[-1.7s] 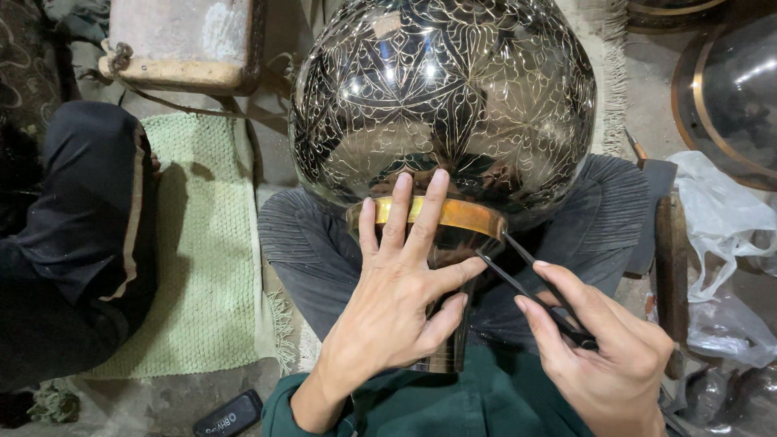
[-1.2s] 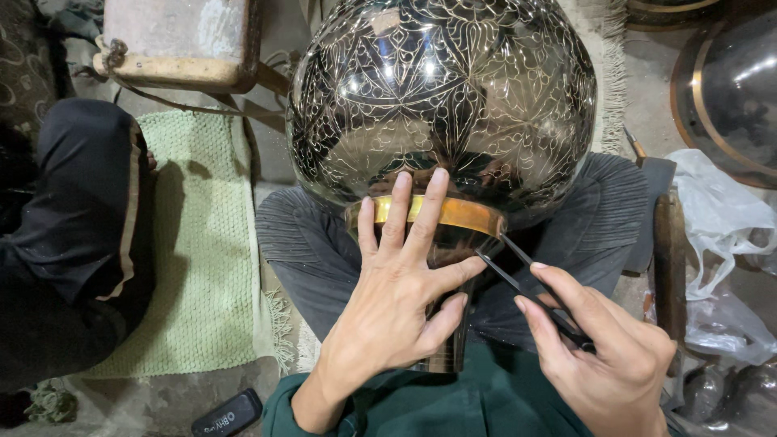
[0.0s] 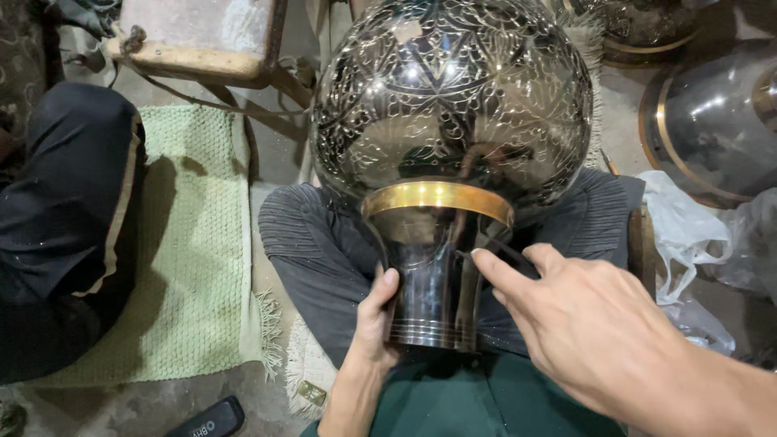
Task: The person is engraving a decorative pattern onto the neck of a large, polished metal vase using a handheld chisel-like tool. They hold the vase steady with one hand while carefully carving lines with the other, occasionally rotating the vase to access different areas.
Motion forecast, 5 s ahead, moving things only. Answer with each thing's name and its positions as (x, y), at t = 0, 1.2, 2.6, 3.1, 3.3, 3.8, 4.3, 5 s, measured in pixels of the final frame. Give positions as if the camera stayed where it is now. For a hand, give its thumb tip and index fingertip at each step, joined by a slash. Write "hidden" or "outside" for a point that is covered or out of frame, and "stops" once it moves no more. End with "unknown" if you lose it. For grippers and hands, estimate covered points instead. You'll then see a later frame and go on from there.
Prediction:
dark metal divider compass: (510, 257) (493, 261) (546, 273) (545, 267) (550, 264) (552, 269) (553, 262) (556, 257)
left hand: (394, 274)/(399, 242) (398, 269)/(419, 264) (386, 277)/(417, 278) stops
right hand: (512, 302)/(490, 257) (507, 284)/(481, 244) (561, 297)/(511, 267) (534, 303)/(532, 245) (538, 301)/(529, 246) (537, 301)/(516, 243) (539, 289)/(510, 240) (563, 285)/(510, 236)

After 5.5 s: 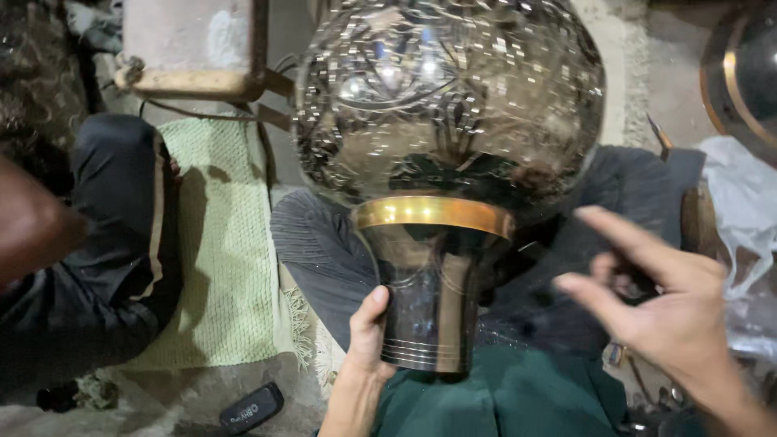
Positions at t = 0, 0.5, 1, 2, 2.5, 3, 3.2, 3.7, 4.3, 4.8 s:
large engraved dark metal vase with gold band: (443, 143) (441, 135) (423, 146) (441, 140) (445, 142) (436, 141) stops
dark metal divider compass: (631, 284) (525, 328) (704, 290) hidden hidden (627, 305) stops
engraving chisel with orange handle: hidden hidden hidden hidden hidden (692, 228) (732, 239) (492, 261) (464, 258) (450, 266)
left hand: (381, 289)/(419, 285) (376, 270)/(416, 265) (366, 281)/(401, 274) (383, 275)/(429, 274) (387, 279)/(430, 276) (385, 282)/(435, 277) (388, 282)/(440, 272) (394, 281)/(444, 274) (407, 284)/(451, 277) (406, 283)/(449, 277)
right hand: (575, 282)/(594, 217) (517, 321)/(546, 283) (678, 298)/(692, 282) (633, 253)/(646, 258) (661, 237)/(661, 253) (681, 232)/(686, 236) (743, 236)/(736, 239) (465, 281)/(480, 228) (431, 285)/(418, 255) (417, 283)/(406, 262)

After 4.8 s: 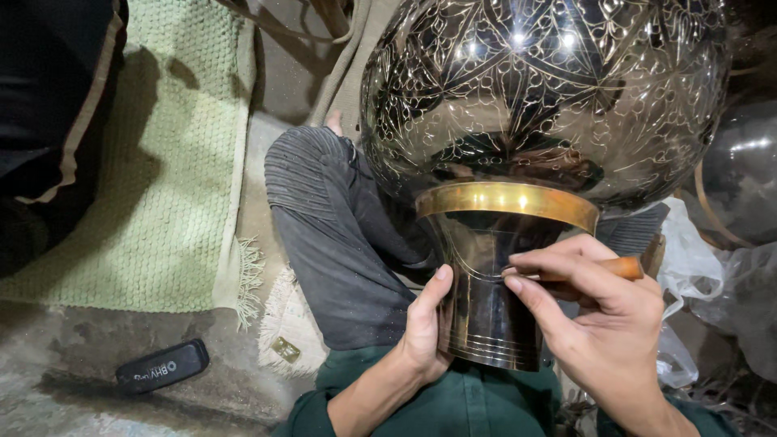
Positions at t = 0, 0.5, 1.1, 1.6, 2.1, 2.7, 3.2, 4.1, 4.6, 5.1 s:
large engraved dark metal vase with gold band: (532, 134) (532, 135) (534, 143) (533, 147) (531, 151) (529, 152) (532, 147) (511, 147) stops
engraving chisel with orange handle: (575, 272) (576, 278) (576, 282) (580, 294) (584, 309) (588, 324) (576, 310) (591, 319) stops
left hand: (444, 266)/(487, 271) (445, 265)/(487, 268) (442, 263)/(483, 268) (439, 261)/(484, 268) (434, 261)/(477, 266) (430, 260)/(475, 263) (430, 262)/(474, 267) (447, 308)/(478, 303) (452, 310)/(478, 301) (456, 311)/(479, 297)
right hand: (515, 277)/(518, 254) (521, 287)/(518, 285) (524, 296)/(523, 302) (526, 306)/(531, 319) (528, 318)/(544, 338) (530, 334)/(550, 353) (554, 313)/(574, 313) (561, 312)/(575, 318) (563, 311)/(577, 322) (562, 314)/(576, 325)

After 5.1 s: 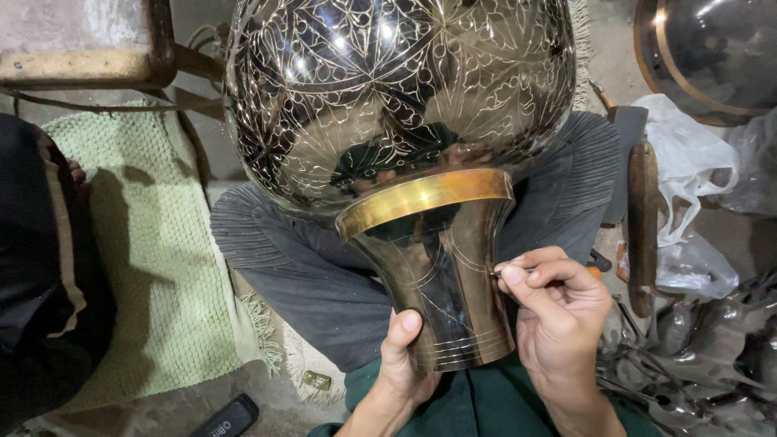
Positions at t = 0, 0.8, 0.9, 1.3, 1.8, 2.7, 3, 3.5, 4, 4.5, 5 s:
engraving chisel with orange handle: (546, 273) (554, 295) (556, 298) (558, 309) (559, 323) (486, 247) (481, 249) (481, 254) (483, 252) (497, 251) (490, 247)
left hand: (415, 313)/(444, 284) (419, 312)/(436, 274) (420, 314)/(437, 273) (422, 315)/(436, 273) (422, 312)/(436, 273) (418, 309)/(425, 257) (418, 308)/(422, 256) (421, 304)/(423, 254) (416, 302)/(426, 254) (412, 299)/(431, 259) (411, 301)/(428, 262)
right hand: (516, 274)/(530, 280) (517, 297)/(534, 308) (516, 299)/(530, 316) (515, 316)/(530, 332) (505, 328)/(523, 344) (437, 277)/(440, 276) (434, 274)/(434, 273) (439, 279)/(436, 279) (443, 277)/(445, 287) (455, 279)/(463, 289) (448, 279)/(453, 283)

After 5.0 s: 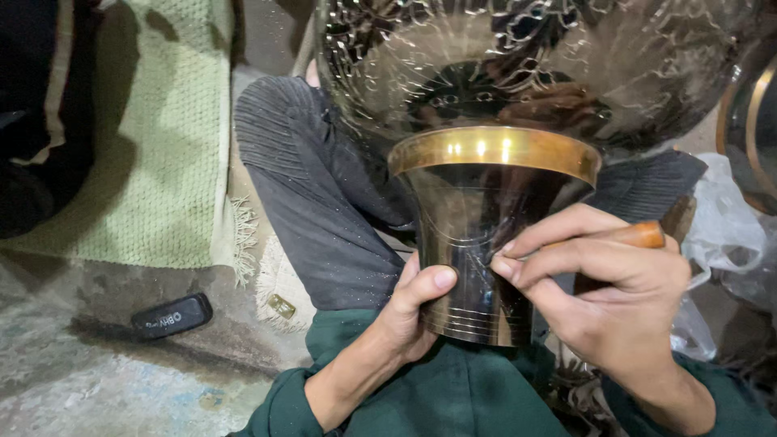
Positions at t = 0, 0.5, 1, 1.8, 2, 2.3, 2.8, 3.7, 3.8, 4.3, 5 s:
large engraved dark metal vase with gold band: (516, 100) (520, 100) (524, 100) (521, 105) (522, 101) (521, 93) (530, 65) (519, 79) (516, 76) (510, 80) (508, 86)
engraving chisel with orange handle: (580, 248) (586, 252) (589, 258) (594, 271) (596, 276) (596, 280) (604, 289) (602, 284) (602, 285) (599, 294) (589, 307)
left hand: (449, 272)/(474, 241) (451, 269)/(476, 242) (447, 271)/(476, 239) (441, 266)/(473, 249) (441, 262)/(472, 254) (437, 256)/(471, 253) (434, 253)/(468, 251) (425, 261)/(458, 257) (425, 260)/(458, 259) (426, 264)/(453, 264) (433, 270)/(458, 260)
right hand: (510, 263)/(519, 270) (515, 271)/(524, 282) (513, 271)/(526, 280) (519, 279)/(534, 297) (519, 283)/(537, 302) (522, 286)/(542, 306) (530, 288)/(553, 306) (554, 264)/(569, 275) (555, 266)/(570, 277) (552, 275)/(569, 290) (548, 286)/(566, 305)

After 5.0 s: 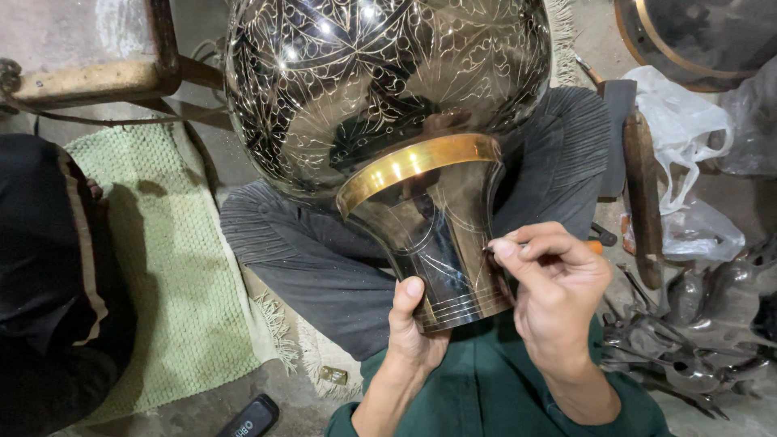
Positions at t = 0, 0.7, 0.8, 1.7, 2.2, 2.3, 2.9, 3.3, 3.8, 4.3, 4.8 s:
large engraved dark metal vase with gold band: (397, 117) (398, 117) (397, 118) (398, 128) (397, 123) (394, 116) (394, 96) (402, 92) (401, 91) (402, 89) (394, 90)
engraving chisel with orange handle: (544, 248) (547, 250) (546, 250) (545, 270) (544, 268) (535, 245) (542, 151) (583, 176) (581, 181) (532, 186) (597, 11)
left hand: (417, 281)/(439, 261) (423, 278)/(436, 249) (423, 278)/(434, 247) (425, 279)/(438, 249) (422, 278)/(439, 248) (421, 276)/(437, 248) (426, 268)/(437, 238) (424, 271)/(436, 238) (424, 271)/(442, 240) (432, 267)/(447, 233) (407, 273)/(319, 227)
right hand: (507, 248)/(525, 256) (506, 247)/(524, 258) (505, 250)/(522, 260) (496, 270)/(509, 287) (495, 274)/(510, 285) (497, 258)/(510, 264) (499, 181)/(513, 187) (551, 201)/(568, 203) (549, 205)/(566, 206) (495, 215)/(503, 214) (584, 6)/(574, 18)

